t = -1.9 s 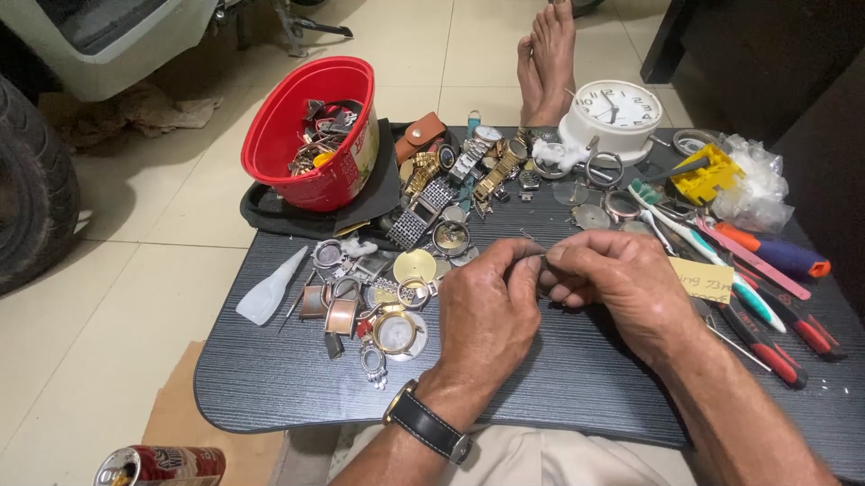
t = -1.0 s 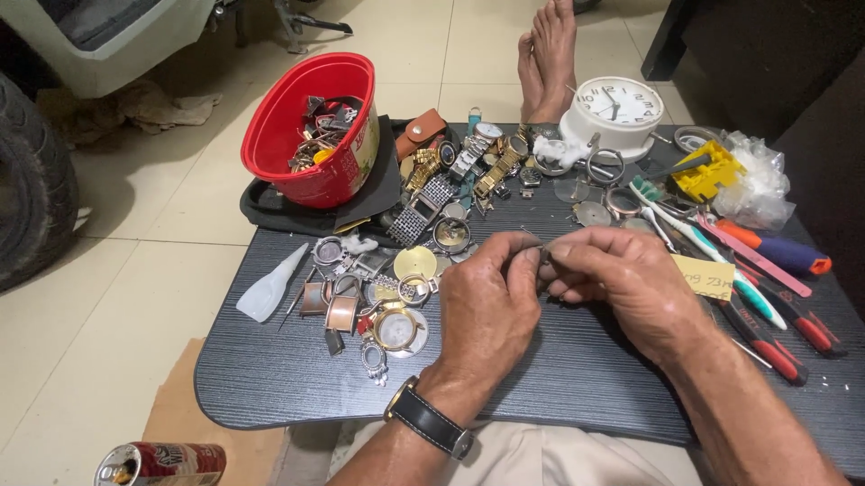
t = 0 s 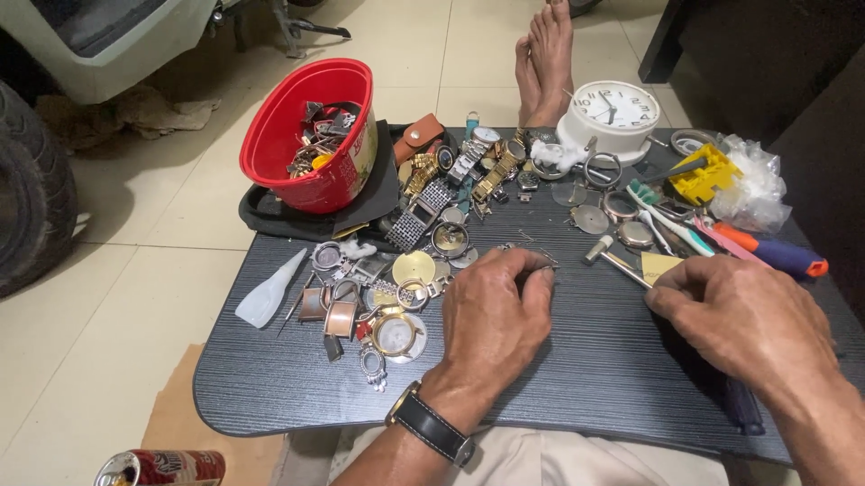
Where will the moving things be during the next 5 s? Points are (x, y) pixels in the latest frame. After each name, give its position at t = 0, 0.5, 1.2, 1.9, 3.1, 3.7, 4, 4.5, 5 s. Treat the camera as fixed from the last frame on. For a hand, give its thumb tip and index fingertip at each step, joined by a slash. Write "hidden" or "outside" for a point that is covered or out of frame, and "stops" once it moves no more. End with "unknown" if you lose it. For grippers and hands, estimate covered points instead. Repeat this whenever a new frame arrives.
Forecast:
right hand: (660, 297)/(678, 310) (648, 272)/(656, 278) (708, 226)/(728, 217) (614, 279)/(632, 281) (564, 277)/(559, 271) (556, 289)/(558, 278) (558, 286)/(550, 279) (707, 175)/(723, 161) (710, 182)/(732, 166)

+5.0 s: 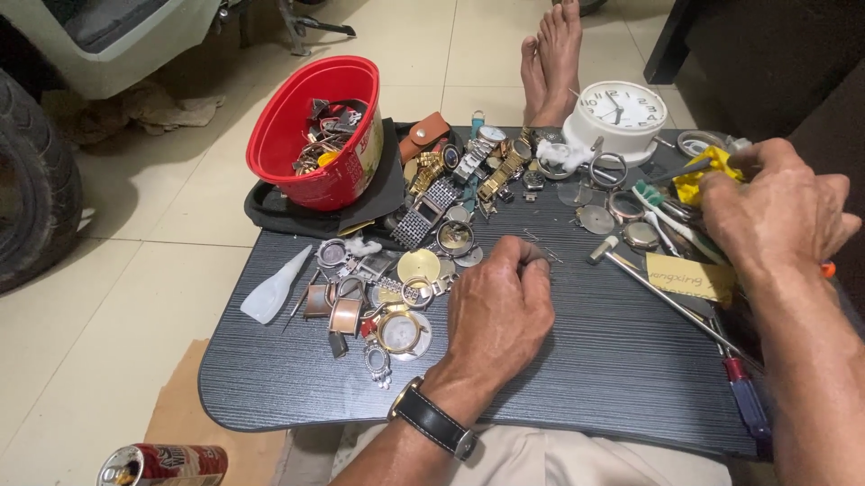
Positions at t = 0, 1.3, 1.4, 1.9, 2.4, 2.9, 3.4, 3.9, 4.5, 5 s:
yellow plastic watch band holder block: (705, 175) (573, 262) (567, 282) (567, 288) (582, 292) stops
small watchmaker's hammer: (647, 285) (647, 285) (647, 285) (647, 285) (647, 285) (647, 285) (647, 285) (647, 285) (647, 285) (619, 266)
left hand: (536, 268)/(540, 271) (527, 249)/(528, 246) (532, 252)/(536, 248) (551, 270)/(555, 266) (549, 270)/(553, 267) (552, 276)/(559, 269) (558, 276)/(560, 268) (558, 277)/(565, 270) stops
right hand: (719, 181)/(741, 165) (616, 290)/(599, 258) (600, 305)/(580, 282) (592, 283)/(590, 272) (572, 284)/(567, 269) (578, 282)/(573, 271) (574, 259)/(577, 251) (590, 226)/(585, 217) (624, 260)/(630, 263) (634, 286)/(654, 289)

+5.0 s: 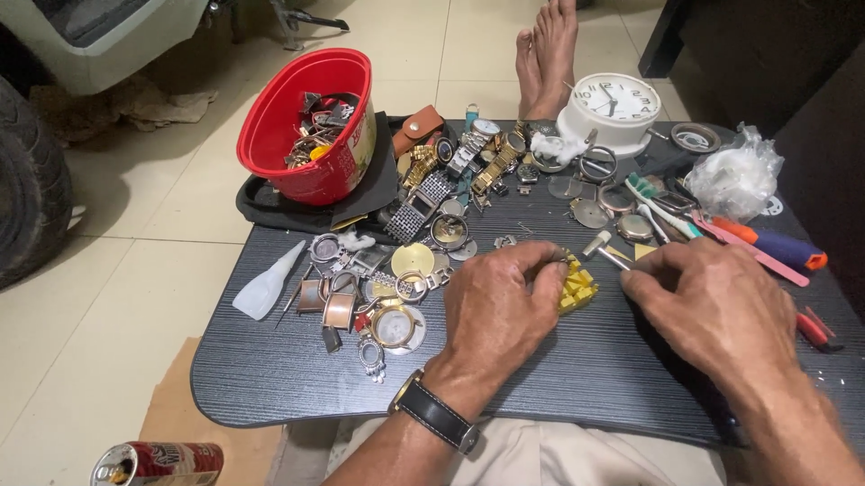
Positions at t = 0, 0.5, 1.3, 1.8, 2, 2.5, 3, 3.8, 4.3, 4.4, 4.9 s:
small watchmaker's hammer: (615, 259) (611, 250) (695, 195) (626, 237) (617, 245) (650, 221) (679, 236) (627, 219) (618, 229) stops
thin metal pin punch: hidden hidden hidden hidden hidden (609, 261) (609, 261) (606, 222) (580, 240) stops
right hand: (629, 280)/(649, 282) (632, 266)/(645, 279) (702, 213)/(714, 223) (613, 266)/(628, 283) (591, 270)/(618, 289) (638, 250)/(655, 259) (673, 267)/(681, 273) (608, 241)/(604, 211) (590, 236)/(586, 222) (588, 237)/(587, 220) (581, 244)/(584, 224)

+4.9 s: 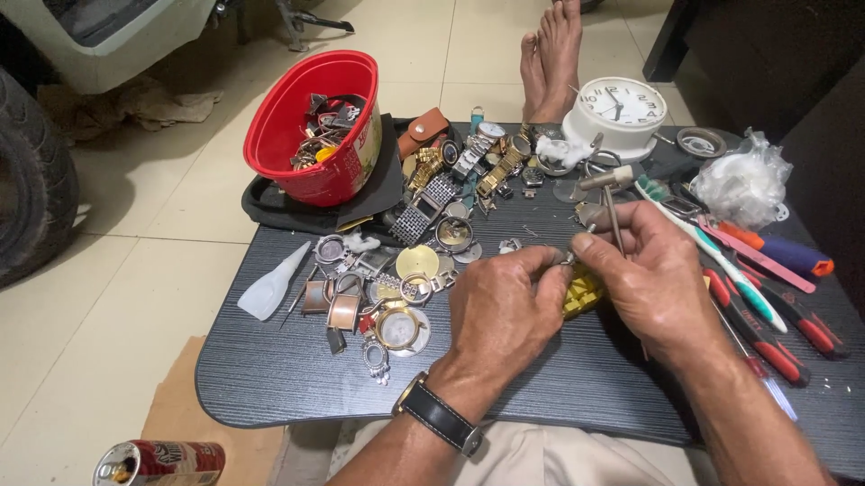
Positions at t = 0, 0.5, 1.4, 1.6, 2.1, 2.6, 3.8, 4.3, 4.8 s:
small watchmaker's hammer: (616, 229) (624, 234) (620, 258) (621, 258) (621, 258) (622, 257) (627, 258) (625, 262) (616, 262)
thin metal pin punch: (581, 243) (597, 238) (576, 266) stops
right hand: (583, 248)/(586, 228) (599, 240)/(592, 220) (586, 277)/(582, 272) (586, 279)/(580, 271) (589, 277)/(582, 273) (586, 277)/(584, 276) (601, 276)/(589, 280) (599, 281)/(591, 285) (592, 283)/(582, 296)

